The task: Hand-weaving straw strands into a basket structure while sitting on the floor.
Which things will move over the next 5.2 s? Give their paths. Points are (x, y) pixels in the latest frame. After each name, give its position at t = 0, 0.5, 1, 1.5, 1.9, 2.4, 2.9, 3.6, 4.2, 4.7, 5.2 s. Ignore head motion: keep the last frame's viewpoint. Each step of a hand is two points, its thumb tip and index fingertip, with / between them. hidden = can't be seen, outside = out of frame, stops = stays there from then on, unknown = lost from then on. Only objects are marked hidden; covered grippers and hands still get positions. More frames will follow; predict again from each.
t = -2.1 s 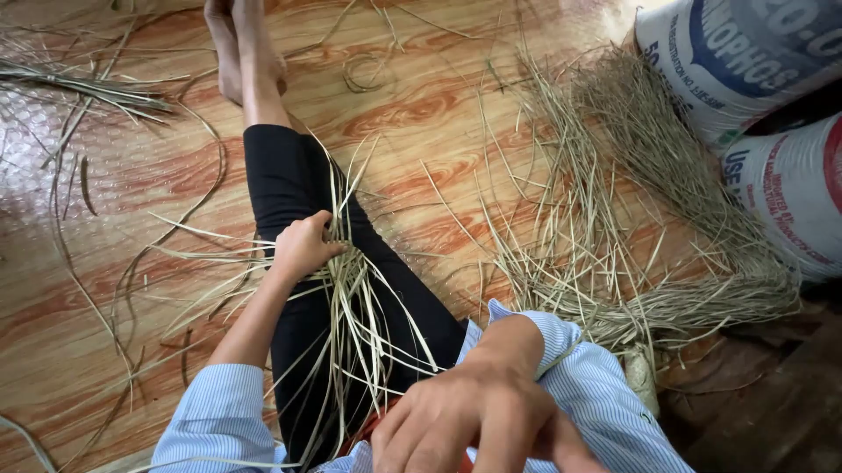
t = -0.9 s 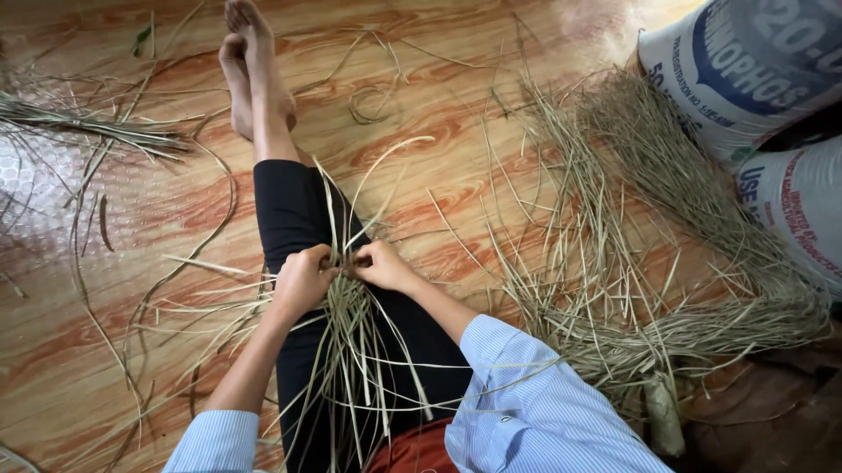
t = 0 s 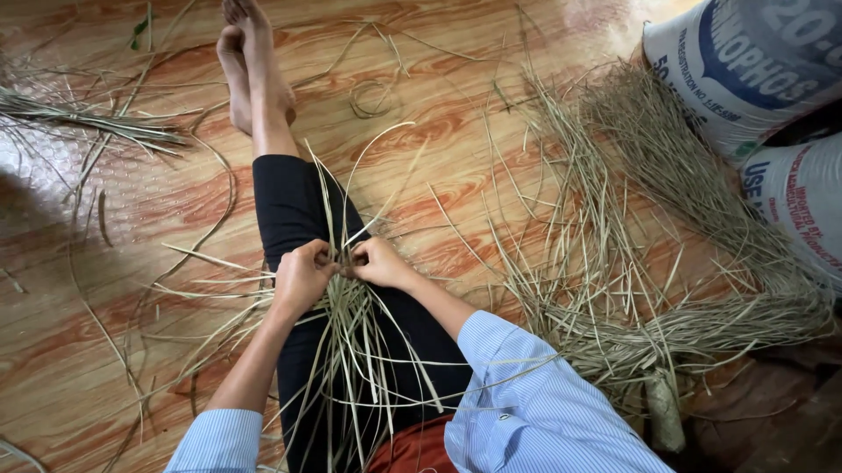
partly woven straw basket piece: (345, 289) (345, 288) (344, 289) (344, 289) (346, 304) (316, 305) (314, 300) (312, 298) (296, 300) (301, 303) (303, 303)
left hand: (335, 272)/(331, 257) (336, 273)/(330, 258) (335, 273)/(329, 258) (337, 274)/(330, 259) (304, 257)/(294, 252) (297, 343)/(298, 340) (302, 328)/(299, 314) (306, 328)/(306, 318) (287, 319)/(279, 314) (294, 317)/(293, 313) (294, 319)/(292, 312)
right hand: (344, 277)/(354, 274) (352, 271)/(351, 272) (345, 274)/(351, 273) (347, 276)/(353, 276) (363, 275)/(367, 275) (299, 285)/(295, 276) (307, 278)/(304, 276) (304, 290)/(308, 284) (296, 287)/(291, 283) (304, 285)/(299, 283) (304, 287)/(295, 285)

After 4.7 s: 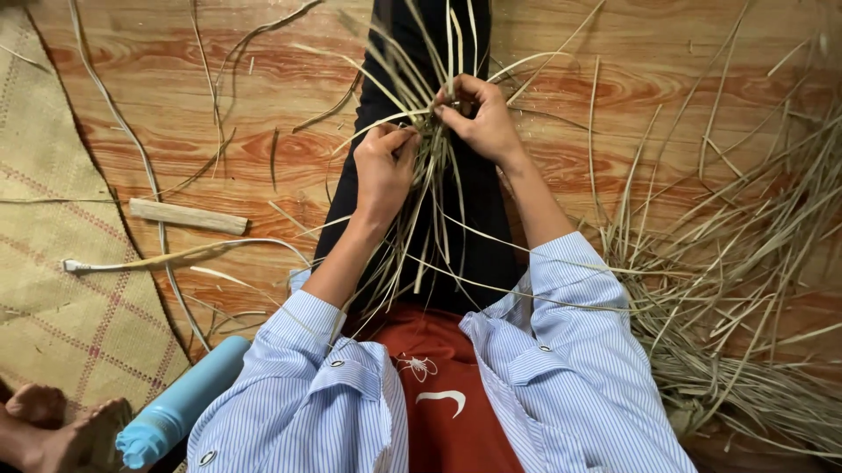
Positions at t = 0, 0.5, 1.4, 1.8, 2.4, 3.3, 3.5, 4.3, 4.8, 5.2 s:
partly woven straw basket piece: (429, 129) (431, 130) (428, 124) (438, 133) (439, 135) (435, 128) (436, 130) (439, 144) (452, 140) (453, 138)
left hand: (418, 140)/(417, 135) (415, 142)/(416, 133) (422, 147)/(415, 141) (422, 154)/(415, 153) (423, 153)/(421, 149) (449, 136)/(435, 72) (435, 90)/(430, 56) (385, 90)/(373, 13) (458, 119)/(458, 107) (438, 110)/(439, 104)
right hand: (440, 110)/(438, 104) (438, 112)/(432, 104) (449, 95)/(454, 95) (445, 105)/(452, 105) (450, 114)/(445, 106) (439, 110)/(436, 104) (441, 120)/(439, 103) (421, 139)/(427, 135) (493, 144)/(492, 143) (476, 130)/(476, 108)

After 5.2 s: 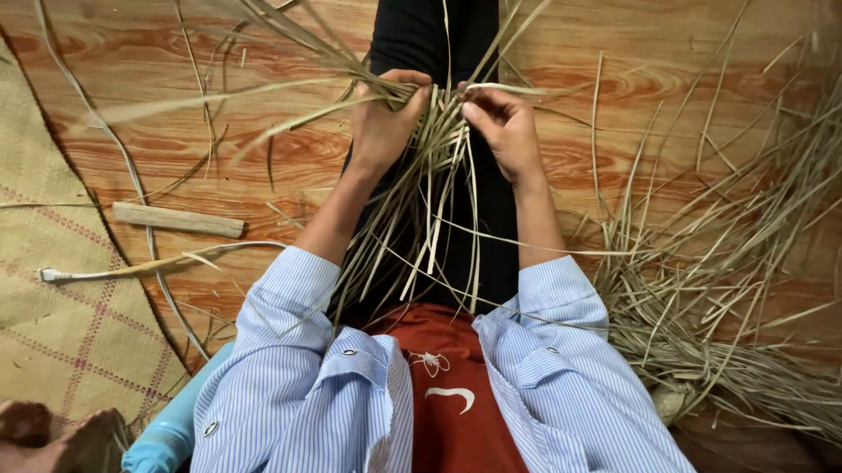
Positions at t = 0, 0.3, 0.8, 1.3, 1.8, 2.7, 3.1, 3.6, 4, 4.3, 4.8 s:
left hand: (425, 92)/(427, 85) (432, 99)/(431, 90) (434, 103)/(432, 98) (432, 99)/(428, 94) (433, 100)/(437, 97) (433, 105)/(435, 98) (431, 105)/(437, 103) (431, 110)/(434, 107) (430, 106)/(430, 105) (431, 107)/(429, 107) (428, 101)/(435, 100)
right hand: (465, 113)/(464, 89) (454, 105)/(458, 90) (448, 88)/(450, 89) (439, 119)/(445, 77) (424, 110)/(439, 77) (464, 113)/(459, 71) (482, 82)/(482, 83) (487, 160)/(484, 150) (465, 136)/(470, 126) (465, 138)/(466, 124) (474, 134)/(472, 127)

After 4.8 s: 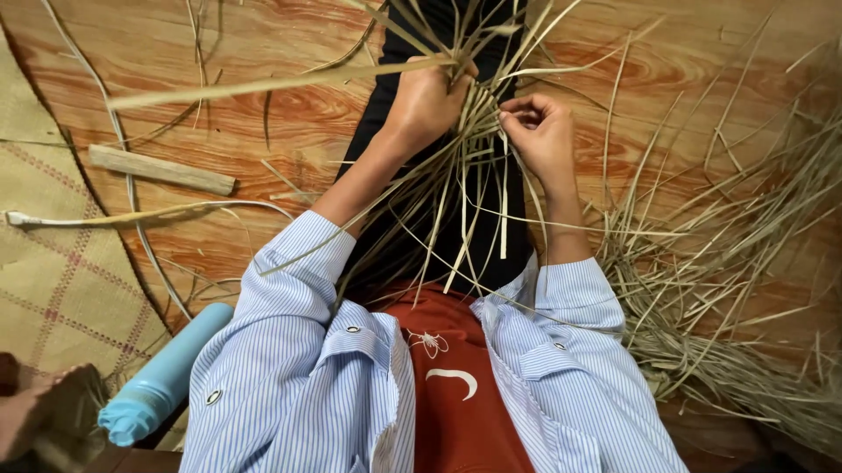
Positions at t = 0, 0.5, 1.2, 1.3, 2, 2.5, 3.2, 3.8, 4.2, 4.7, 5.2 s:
left hand: (463, 77)/(470, 77) (464, 83)/(473, 80) (471, 87)/(477, 79) (474, 87)/(478, 80) (476, 82)/(474, 84) (410, 146)/(367, 139) (490, 102)/(499, 64) (469, 84)/(482, 74) (474, 81)/(484, 81) stops
right hand: (504, 118)/(503, 110) (505, 122)/(500, 115) (503, 103)/(504, 88) (499, 97)/(503, 82) (481, 86)/(485, 76) (481, 81)/(482, 76) (489, 89)/(492, 87) (501, 95)/(506, 74) (498, 87)/(503, 80) (500, 99)/(525, 70) (496, 96)/(528, 64)

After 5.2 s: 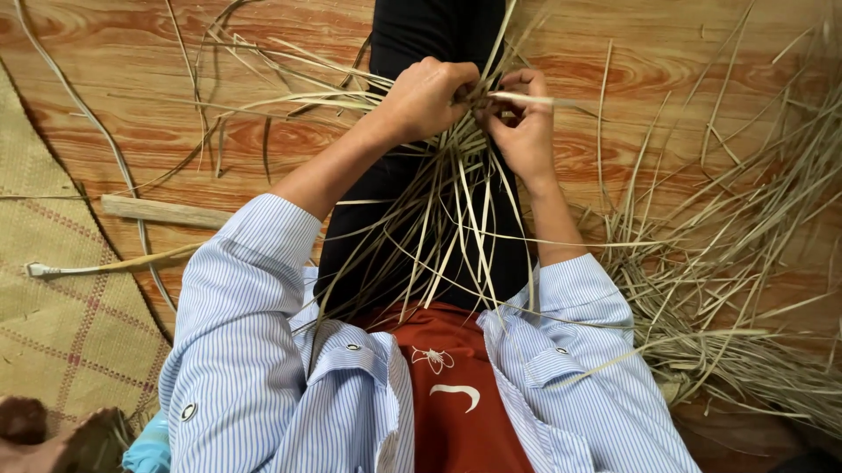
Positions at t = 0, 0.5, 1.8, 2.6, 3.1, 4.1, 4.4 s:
left hand: (456, 105)/(463, 97) (455, 103)/(460, 101) (449, 81)/(467, 76) (452, 108)/(467, 80) (458, 105)/(470, 87) (447, 111)/(460, 111) (456, 107)/(459, 90)
right hand: (476, 113)/(502, 79) (479, 110)/(484, 103) (485, 126)/(473, 116) (489, 134)/(475, 125) (468, 143)/(472, 136) (465, 257)/(424, 220) (522, 157)/(508, 156)

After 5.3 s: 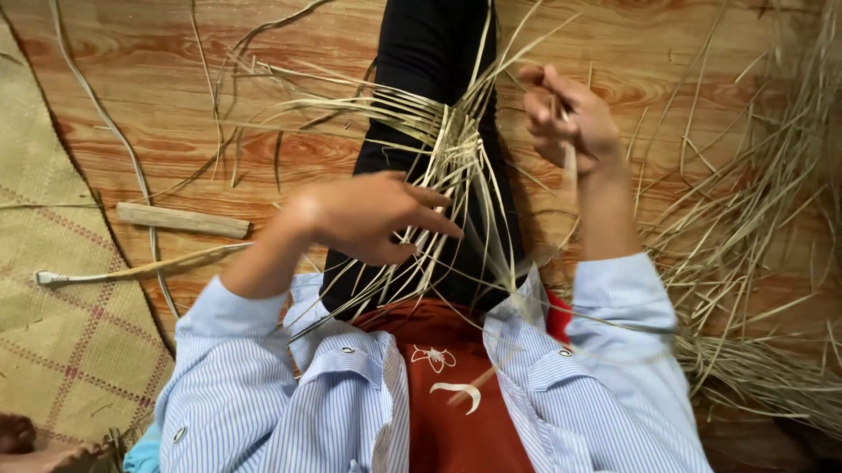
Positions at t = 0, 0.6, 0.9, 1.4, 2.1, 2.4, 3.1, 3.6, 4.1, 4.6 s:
left hand: (400, 248)/(462, 240) (425, 237)/(471, 231) (445, 113)/(452, 93) (464, 108)/(460, 103) (455, 101)/(460, 106) (460, 102)/(467, 103) (471, 108)/(485, 100) (464, 111)/(474, 104) stops
right hand: (550, 67)/(529, 69) (649, 160)/(623, 94) (633, 227)/(624, 170) (483, 113)/(494, 94) (487, 120)/(491, 118) (480, 124)/(503, 98) (486, 126)/(486, 119) (479, 124)/(481, 120) (480, 135)/(483, 121) (477, 128)/(481, 124)

